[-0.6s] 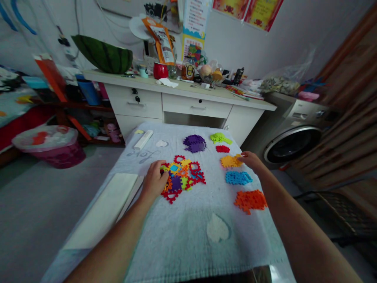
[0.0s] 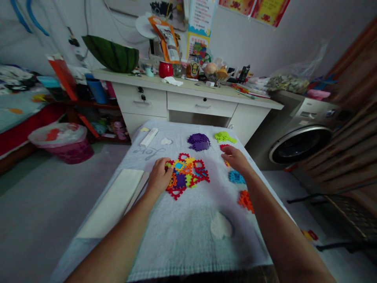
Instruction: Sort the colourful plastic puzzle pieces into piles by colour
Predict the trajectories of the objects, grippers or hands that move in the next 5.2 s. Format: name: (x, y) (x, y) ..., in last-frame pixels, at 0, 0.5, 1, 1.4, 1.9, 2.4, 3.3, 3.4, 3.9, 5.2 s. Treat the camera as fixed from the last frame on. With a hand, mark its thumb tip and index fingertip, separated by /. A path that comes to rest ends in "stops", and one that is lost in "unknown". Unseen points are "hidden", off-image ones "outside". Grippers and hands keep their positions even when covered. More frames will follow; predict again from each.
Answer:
red square frame puzzle piece: (199, 165) (198, 164) (199, 163) (203, 157) (216, 152) (227, 147) hidden hidden hidden hidden
red triangle puzzle piece: (203, 175) (203, 175) (203, 175) (203, 175) (203, 175) (203, 175) (207, 166) (207, 166) (213, 157) (230, 148)
right hand: (222, 156)/(221, 152) (201, 166)/(199, 160) (203, 161)/(203, 160) (208, 157)/(208, 156) unknown

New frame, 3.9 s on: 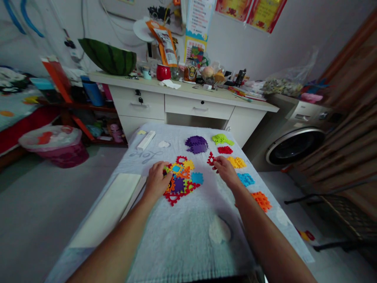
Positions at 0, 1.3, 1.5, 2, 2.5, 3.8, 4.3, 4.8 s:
red triangle puzzle piece: (211, 160) (227, 150) hidden hidden hidden hidden hidden hidden
red square frame puzzle piece: (181, 160) (181, 160) (181, 160) (182, 159) (210, 146) (219, 150) hidden hidden
blue square puzzle piece: (197, 178) (197, 178) (197, 178) (197, 178) (197, 178) (198, 178) (219, 171) (248, 177)
left hand: (170, 172)/(170, 165) (175, 174)/(174, 168) (176, 176)/(175, 169) (177, 179)/(177, 169) (177, 178)/(177, 170) (176, 176)/(175, 169) stops
right hand: (214, 162)/(214, 163) (200, 170)/(196, 167) (190, 165)/(185, 160) (186, 159)/(183, 156) (215, 147)/(214, 144) (202, 183)/(200, 175) (224, 172)/(225, 170) (255, 176)/(253, 176)

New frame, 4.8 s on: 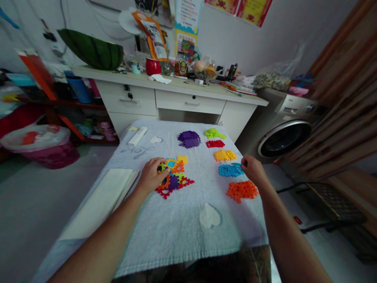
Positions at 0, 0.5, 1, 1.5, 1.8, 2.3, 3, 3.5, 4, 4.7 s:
yellow square puzzle piece: (182, 160) (182, 160) (182, 160) (182, 160) (182, 160) (182, 159) (190, 158) (220, 152) (216, 156) (217, 155)
right hand: (244, 166)/(242, 166) (237, 168)/(235, 166) (226, 160)/(223, 155) (209, 152)/(206, 149) (205, 153)/(204, 146) (187, 166)/(183, 156) (192, 163)/(191, 153) (220, 155)/(221, 149) (217, 158)/(217, 153) (216, 160)/(213, 155)

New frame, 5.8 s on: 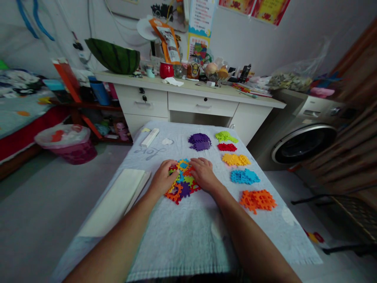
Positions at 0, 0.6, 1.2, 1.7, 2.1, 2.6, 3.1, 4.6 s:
yellow square frame puzzle piece: (184, 165) (190, 167) (242, 154) (236, 157) hidden hidden hidden hidden
orange triangle puzzle piece: (190, 171) (190, 171) (190, 171) (190, 171) (190, 171) (190, 171) (190, 171) (198, 176)
right hand: (192, 172)/(188, 164) (195, 166)/(194, 165) (245, 156)/(246, 155) (239, 157)/(238, 155) (226, 164)/(222, 159) (241, 159)/(234, 150) (231, 163)/(222, 157) (207, 178)/(199, 169)

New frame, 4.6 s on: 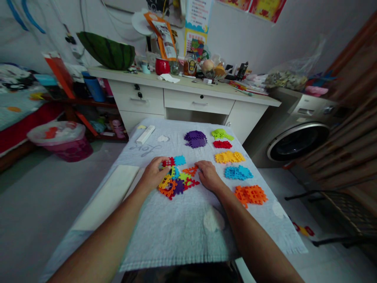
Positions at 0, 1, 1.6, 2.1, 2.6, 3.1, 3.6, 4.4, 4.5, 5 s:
orange triangle puzzle piece: (191, 171) (191, 172) (191, 172) (192, 167) (193, 168) (193, 167) (194, 168) (220, 177) (226, 183) (236, 193)
right hand: (201, 174)/(194, 165) (199, 172)/(196, 171) (199, 172)/(196, 171) (198, 168)/(197, 171) (197, 172)/(196, 170) (197, 171)/(196, 165) (200, 172)/(196, 167) (228, 174)/(219, 171) (234, 180)/(224, 177) (243, 188)/(235, 189)

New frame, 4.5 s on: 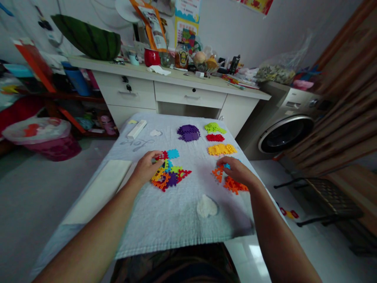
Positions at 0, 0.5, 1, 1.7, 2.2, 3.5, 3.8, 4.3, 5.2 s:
orange triangle puzzle piece: (219, 173) (227, 182) hidden hidden hidden hidden hidden hidden hidden
blue square puzzle piece: (173, 154) (173, 154) (173, 154) (172, 154) (174, 156) (178, 157) (194, 152) (223, 161) (222, 162)
right hand: (225, 169)/(216, 167) (234, 177)/(226, 178) (197, 168)/(191, 166) (176, 160)/(174, 151) (176, 161)/(176, 152) (180, 162)/(179, 151) (196, 157)/(193, 146) (226, 166)/(219, 157) (189, 171)/(183, 164)

